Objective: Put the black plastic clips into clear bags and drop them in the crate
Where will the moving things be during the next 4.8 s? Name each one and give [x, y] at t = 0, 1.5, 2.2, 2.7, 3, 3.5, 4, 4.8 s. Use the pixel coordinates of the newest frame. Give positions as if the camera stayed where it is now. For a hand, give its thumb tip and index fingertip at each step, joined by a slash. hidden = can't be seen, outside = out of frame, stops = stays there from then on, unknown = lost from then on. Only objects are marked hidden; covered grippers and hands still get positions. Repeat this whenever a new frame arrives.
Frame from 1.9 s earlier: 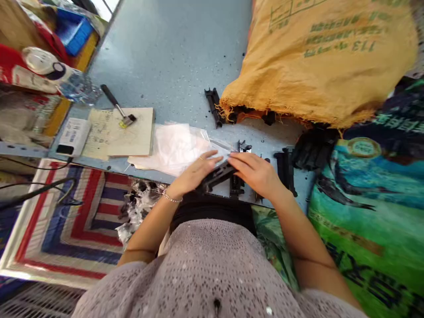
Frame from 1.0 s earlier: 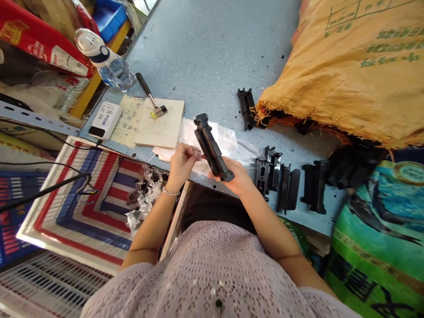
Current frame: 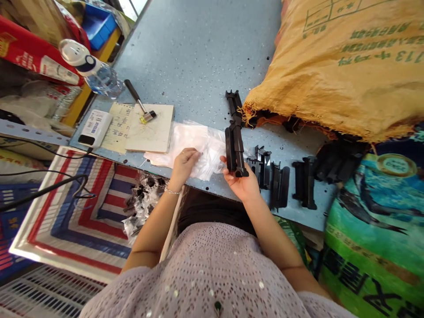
black plastic clip: [235, 148] [209, 151] [224, 165] [222, 177] [209, 169] [194, 176] [193, 162] hidden
slotted black plastic clip: [254, 170] [254, 170] [254, 170] [254, 170] [254, 170] [254, 170] [254, 170] [236, 167]
clear plastic bag: hidden hidden hidden [206, 149] [205, 155] [167, 151] [195, 161] hidden
left hand: [200, 154]/[202, 158] [197, 160]/[190, 162] [196, 161]/[198, 147] [189, 161]/[196, 145] [200, 181]/[218, 163] [161, 170]/[160, 159] [196, 193]/[208, 181] unknown
right hand: [235, 158]/[229, 158] [217, 160]/[211, 166] [229, 174]/[218, 181] [227, 183]/[224, 192] [215, 178]/[215, 185] [206, 181]/[193, 190] [200, 181]/[196, 181] [250, 170]/[245, 160]

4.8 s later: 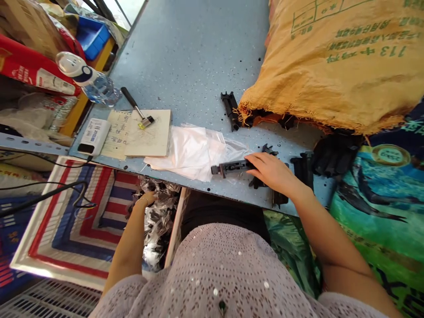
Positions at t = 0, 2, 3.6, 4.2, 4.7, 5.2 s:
slotted black plastic clip: [235, 167] [167, 198] hidden hidden hidden hidden
black plastic clip: [264, 166] [264, 166] [207, 144] [213, 154] [160, 210] hidden
black plastic clip: [280, 194] [280, 194] [280, 194] [280, 194] [280, 194] [281, 180]
clear plastic bag: hidden hidden hidden [197, 147] [159, 198] hidden
right hand: [250, 169]/[244, 159] [226, 186]/[215, 178] [206, 152]/[203, 149] [209, 159]/[204, 161] [234, 188]/[226, 183] [297, 176]/[278, 166]

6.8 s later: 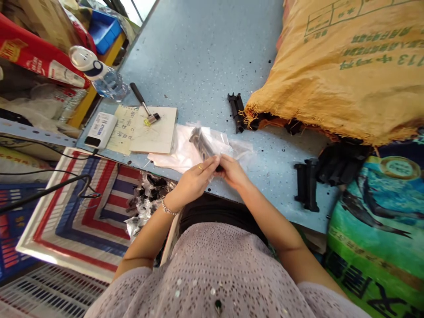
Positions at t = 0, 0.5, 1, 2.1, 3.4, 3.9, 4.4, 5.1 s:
black plastic clip: [206, 150] [149, 204] hidden hidden hidden hidden hidden hidden
black plastic clip: [307, 185] [307, 185] [294, 178] [214, 148] [196, 163] hidden hidden hidden
black plastic clip: [237, 112] [237, 112] [237, 112] [237, 112] [237, 112] [237, 112] [237, 112] [232, 146]
clear plastic bag: [204, 147] [148, 208] hidden hidden hidden hidden hidden hidden
clear plastic bag: hidden hidden hidden hidden [195, 156] [156, 187] hidden hidden
left hand: [205, 173]/[219, 155] [148, 205]/[152, 201] [189, 188]/[184, 194] [182, 160]/[187, 153] [204, 192]/[211, 173] [164, 189]/[165, 182] [184, 184]/[181, 185] [247, 141]/[239, 141]
right hand: [213, 158]/[211, 159] [287, 182]/[281, 177] [302, 175]/[291, 167] [217, 155]/[216, 156] [206, 174]/[202, 173] [208, 184]/[204, 182] [243, 155]/[237, 154] [254, 148]/[251, 155]

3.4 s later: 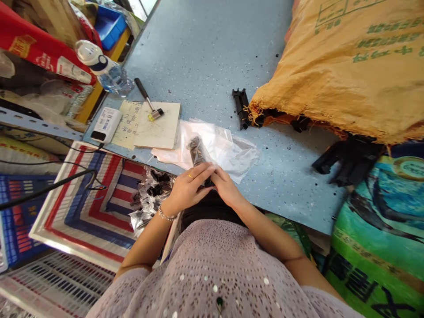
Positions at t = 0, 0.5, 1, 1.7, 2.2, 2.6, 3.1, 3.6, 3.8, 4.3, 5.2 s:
black plastic clip: [241, 108] [241, 108] [241, 108] [236, 143] [263, 163] [283, 176] [324, 185] stops
black plastic clip: [327, 158] [327, 158] [327, 158] [327, 158] [327, 158] [315, 155] [262, 163] [258, 174] [293, 172] stops
black plastic clip: hidden hidden hidden hidden hidden hidden hidden hidden [312, 131] [271, 161] [266, 176]
black plastic clip: hidden hidden hidden hidden hidden hidden hidden hidden hidden [339, 142] [294, 150]
clear plastic bag: [198, 152] [160, 183] hidden hidden hidden hidden hidden hidden hidden hidden hidden
left hand: [206, 188]/[214, 169] [167, 185]/[168, 178] [187, 180]/[184, 181] [251, 138]/[244, 138] [268, 155]/[264, 160] [278, 169]/[272, 152] [272, 161]/[268, 159] [257, 172]/[249, 159] [264, 169]/[256, 159] [275, 161]/[266, 137] [268, 167]/[262, 146]
right hand: [208, 170]/[204, 169] [210, 181]/[206, 179] [247, 153]/[241, 152] [259, 145]/[255, 153] [274, 172]/[267, 179] [309, 166]/[329, 153] [286, 146]/[276, 159] [298, 124]/[305, 129] [304, 132]/[301, 135] [289, 142]/[285, 149] [293, 169]/[293, 153]

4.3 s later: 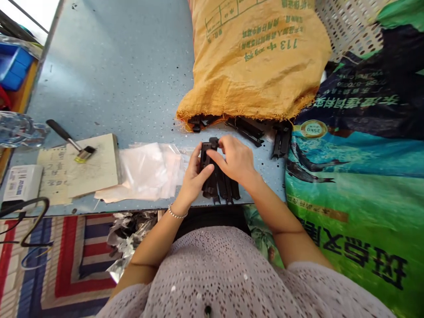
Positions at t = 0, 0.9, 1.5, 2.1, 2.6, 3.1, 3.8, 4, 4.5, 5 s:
black plastic clip: [209, 164] [211, 179] [214, 173] [217, 166] stops
black plastic clip: [248, 131] [222, 148] [191, 175] [192, 181] [199, 185] [205, 189] stops
black plastic clip: hidden hidden [207, 122] [209, 122] [186, 185] [180, 177] [195, 211] [181, 179] [176, 160] [127, 152]
left hand: [211, 164]/[199, 142] [208, 171]/[199, 151] [193, 164]/[203, 165] [189, 170]/[186, 159] [193, 173]/[203, 169] [179, 168]/[177, 163] [203, 184]/[212, 202] [178, 170]/[194, 170] [159, 177]/[160, 175] [156, 177]/[159, 176]
right hand: [212, 144]/[218, 148] [229, 163]/[226, 149] [198, 183]/[207, 180] [209, 126]/[209, 119] [200, 164]/[204, 161] [196, 192]/[200, 192] [218, 191]/[200, 178] [217, 187]/[208, 168] [190, 175]/[190, 169] [146, 165]/[151, 166]

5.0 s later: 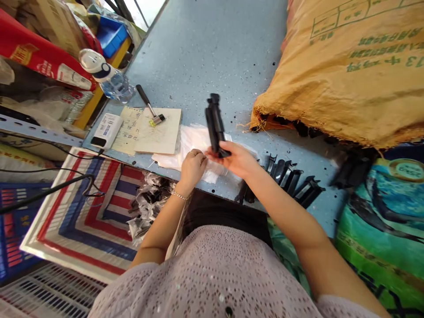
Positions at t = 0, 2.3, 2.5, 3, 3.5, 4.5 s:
black plastic clip: [246, 191] [249, 180] [247, 180] [216, 173] [211, 174] hidden
left hand: [204, 160]/[206, 160] [182, 198]/[179, 201] [204, 169]/[202, 169] [196, 159]/[192, 158] [188, 166]/[197, 151] [185, 202]/[175, 209]
right hand: [215, 144]/[214, 147] [251, 192]/[256, 181] [255, 193]/[256, 183] [229, 178]/[222, 170] [222, 178]/[217, 171] [276, 174]/[273, 163]

